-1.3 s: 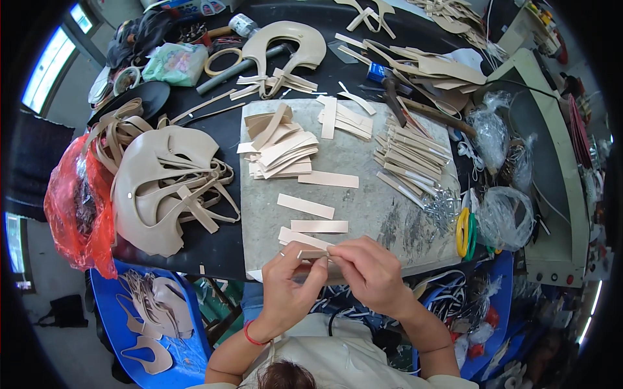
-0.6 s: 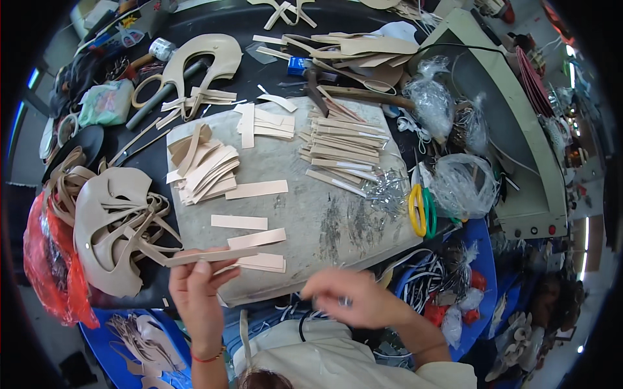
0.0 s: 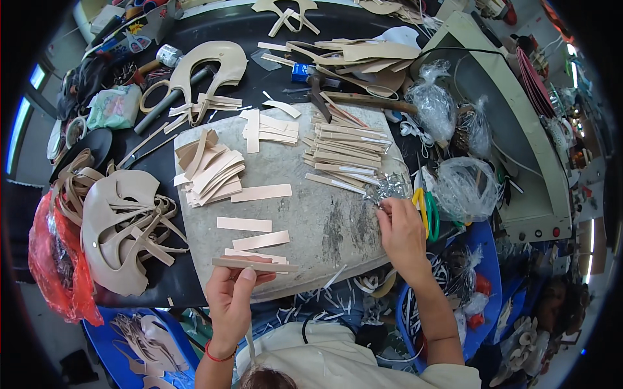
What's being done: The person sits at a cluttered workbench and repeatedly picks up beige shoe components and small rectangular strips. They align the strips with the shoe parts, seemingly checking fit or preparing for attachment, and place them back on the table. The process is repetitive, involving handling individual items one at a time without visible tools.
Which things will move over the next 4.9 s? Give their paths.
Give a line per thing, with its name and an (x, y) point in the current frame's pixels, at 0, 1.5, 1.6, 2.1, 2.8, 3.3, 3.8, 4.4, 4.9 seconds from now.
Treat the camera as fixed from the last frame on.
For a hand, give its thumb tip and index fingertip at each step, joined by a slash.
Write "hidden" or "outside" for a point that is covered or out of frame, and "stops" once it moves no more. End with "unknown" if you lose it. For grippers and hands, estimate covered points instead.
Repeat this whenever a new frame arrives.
beige shoe upper with metal stud: (107, 204) (107, 204) (107, 204) (105, 214) (100, 215) (132, 210) (140, 210) (144, 211) (142, 216)
narrow beige strip: (255, 265) (258, 255) (240, 258) (249, 239) (259, 257) (145, 269) (179, 302) (182, 311) (190, 305)
left hand: (246, 268)/(257, 256) (252, 263)/(255, 248) (251, 264)/(245, 247) (128, 224)/(121, 212) (107, 275)/(100, 249) (175, 310)/(159, 290) (179, 311)/(172, 292) (166, 312)/(165, 297) (181, 315)/(183, 301)
right hand: (384, 210)/(387, 208) (290, 270)/(284, 252) (280, 273)/(269, 254) (269, 261)/(262, 252) (274, 265)/(268, 261) (161, 275)/(160, 275) (184, 300)/(180, 296) (187, 309)/(182, 307) (188, 310)/(183, 297)

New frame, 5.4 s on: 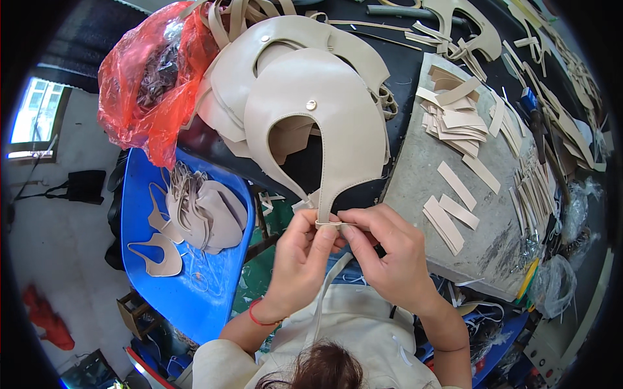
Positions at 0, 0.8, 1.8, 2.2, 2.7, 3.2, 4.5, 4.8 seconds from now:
beige shoe upper with metal stud: (313, 90) (433, 113) (434, 130) (430, 131) (521, 131) (466, 12) stops
narrow beige strip: (333, 225) (423, 237) (440, 242) (411, 259) hidden hidden hidden hidden
narrow beige strip: hidden hidden hidden hidden hidden hidden (467, 214) (472, 228)
wide pale rectangular strip: (445, 223) (445, 223) (451, 244) hidden hidden hidden hidden hidden
left hand: (334, 226)/(336, 220) (405, 238)/(404, 222) (421, 246)/(421, 233) (401, 264)/(407, 243) (423, 215)/(438, 194) (458, 46)/(448, 37) (469, 228)/(470, 224) (472, 231)/(473, 226)
right hand: (352, 229)/(352, 217) (453, 250)/(459, 234) (471, 240)/(489, 220) (420, 273)/(420, 261) (445, 252)/(452, 213) (498, 254)/(500, 242) (485, 236)/(493, 227) (486, 243)/(496, 234)

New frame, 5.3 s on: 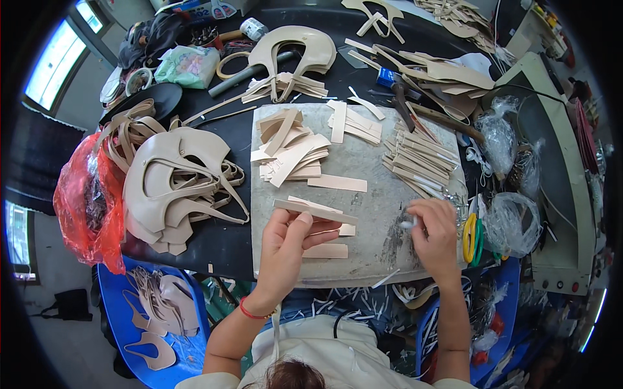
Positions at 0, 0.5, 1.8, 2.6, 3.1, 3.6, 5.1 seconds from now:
beige shoe upper with metal stud: (165, 150) (165, 150) (165, 150) (165, 150) (165, 150) (251, 285) (264, 253)
narrow beige strip: (315, 212) (317, 219) (300, 240) (286, 228) (295, 210) (289, 253) (305, 272)
left hand: (306, 213)/(317, 202) (301, 220)/(315, 212) (291, 245)/(303, 236) (276, 232)/(285, 217) (169, 203)/(167, 190) (228, 278)/(225, 255) (279, 276)/(285, 260)
right hand: (414, 219)/(414, 209) (348, 251)/(348, 230) (327, 258)/(338, 239) (329, 244)/(329, 217) (309, 223)/(299, 212) (303, 257)/(295, 246) (290, 273)/(301, 261)

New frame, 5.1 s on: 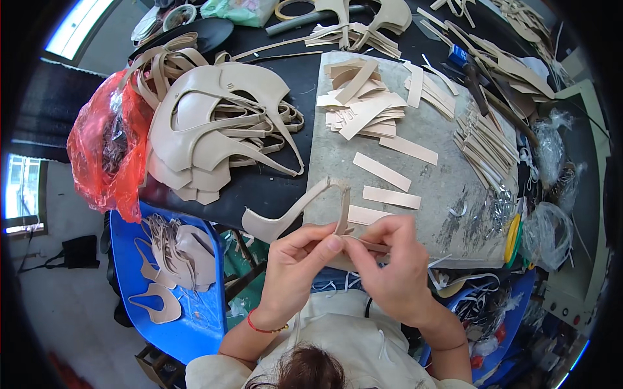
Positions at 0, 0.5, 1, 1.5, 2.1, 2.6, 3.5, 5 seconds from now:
beige shoe upper with metal stud: (316, 214) (318, 216) (315, 223) (328, 216) (321, 217) (321, 230) (183, 137) (183, 137)
narrow beige strip: (365, 243) (369, 244) (351, 246) (382, 238) (382, 228) (363, 251) (282, 152) (282, 152)
narrow beige strip: hidden hidden hidden hidden hidden hidden (482, 176) (400, 196)
wide pale rectangular strip: (368, 216) (368, 216) (368, 216) (368, 216) (384, 222) (352, 199) (282, 152) (282, 152)
left hand: (336, 244)/(344, 226) (339, 242)/(343, 229) (349, 251)/(341, 238) (366, 242)/(360, 231) (369, 219)/(364, 204) (352, 255)/(354, 236) (295, 167)/(303, 142) (407, 213)/(408, 208)
right hand: (350, 242)/(366, 230) (363, 246)/(370, 230) (361, 252)/(361, 236) (413, 239)/(414, 224) (401, 227)/(413, 219) (368, 265)/(377, 253) (481, 173)/(484, 168) (428, 218)/(432, 208)

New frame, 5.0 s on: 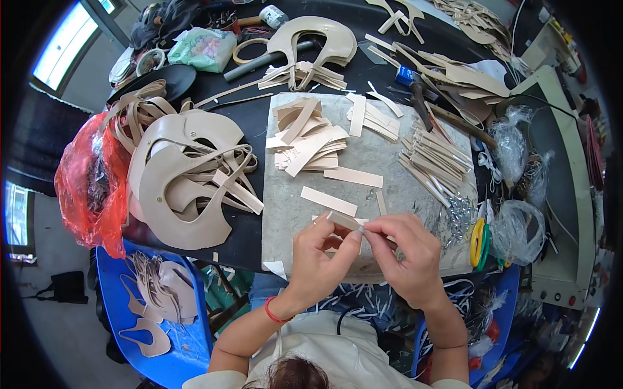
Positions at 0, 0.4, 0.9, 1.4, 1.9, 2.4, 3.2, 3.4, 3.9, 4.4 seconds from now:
beige shoe upper with metal stud: (156, 185) (156, 185) (156, 185) (156, 185) (156, 185) (156, 185) (157, 170) (187, 168) (201, 163) (203, 164)
narrow beige strip: (237, 191) (237, 191) (237, 191) (237, 191) (237, 191) (237, 191) (235, 282) (231, 272) (224, 252) (223, 252)
narrow beige strip: (345, 221) (345, 250) (294, 231) (329, 244) (334, 242) (318, 233) (333, 210) (262, 233) (243, 252) (251, 259)
wide pale rectangular strip: (237, 191) (237, 191) (237, 191) (237, 191) (237, 191) (237, 191) (235, 282) (231, 271) (224, 250) (223, 250)
left hand: (354, 235)/(356, 230) (351, 256)/(349, 254) (284, 229)/(299, 220) (321, 242)/(333, 236) (329, 244)/(339, 239) (312, 233)/(320, 226) (189, 223)/(201, 200) (220, 239)/(234, 221) (248, 276)/(240, 250) (245, 274)/(241, 251)
right hand: (373, 238)/(374, 228) (364, 251)/(363, 240) (379, 302)/(370, 289) (426, 246)/(425, 230) (361, 265)/(359, 253) (364, 262)/(375, 236) (329, 232)/(331, 213) (255, 256)/(259, 235) (259, 256)/(253, 246) (258, 260)/(256, 253)

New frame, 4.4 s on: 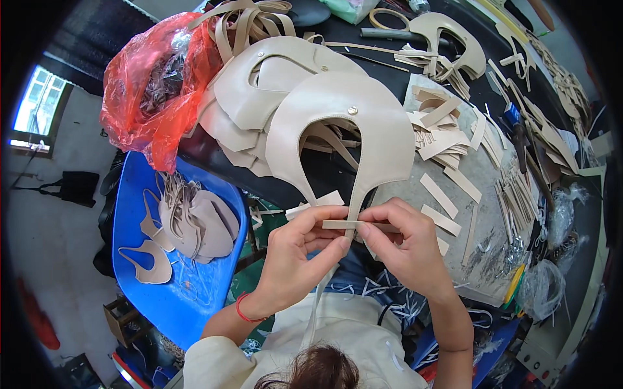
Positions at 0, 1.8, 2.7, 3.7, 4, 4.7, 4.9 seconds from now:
beige shoe upper with metal stud: (343, 103) (380, 126) (400, 146) (510, 31) (465, 33) (474, 35) (474, 35)
narrow beige strip: (313, 205) (330, 220) (336, 248) hidden hidden hidden hidden
narrow beige strip: (355, 226) (396, 240) (413, 249) hidden hidden hidden hidden
narrow beige strip: (470, 234) (470, 234) (470, 234) (470, 234) (470, 234) (508, 234) (472, 239)
wide pale rectangular strip: (315, 203) (332, 218) (336, 248) hidden hidden hidden hidden
wide pale rectangular strip: (389, 232) (389, 232) (400, 252) hidden hidden hidden hidden
left hand: (345, 239)/(344, 212) (373, 245)/(370, 237) (399, 251)/(394, 235) (454, 153)/(462, 133) (452, 68)/(444, 58) (396, 251)/(416, 245) (416, 260)/(434, 248)
right hand: (364, 229)/(362, 220) (414, 264)/(417, 250) (430, 250)/(438, 242) (474, 229)/(483, 209) (475, 252)/(479, 245) (494, 244)/(498, 242) (469, 254)/(479, 249)

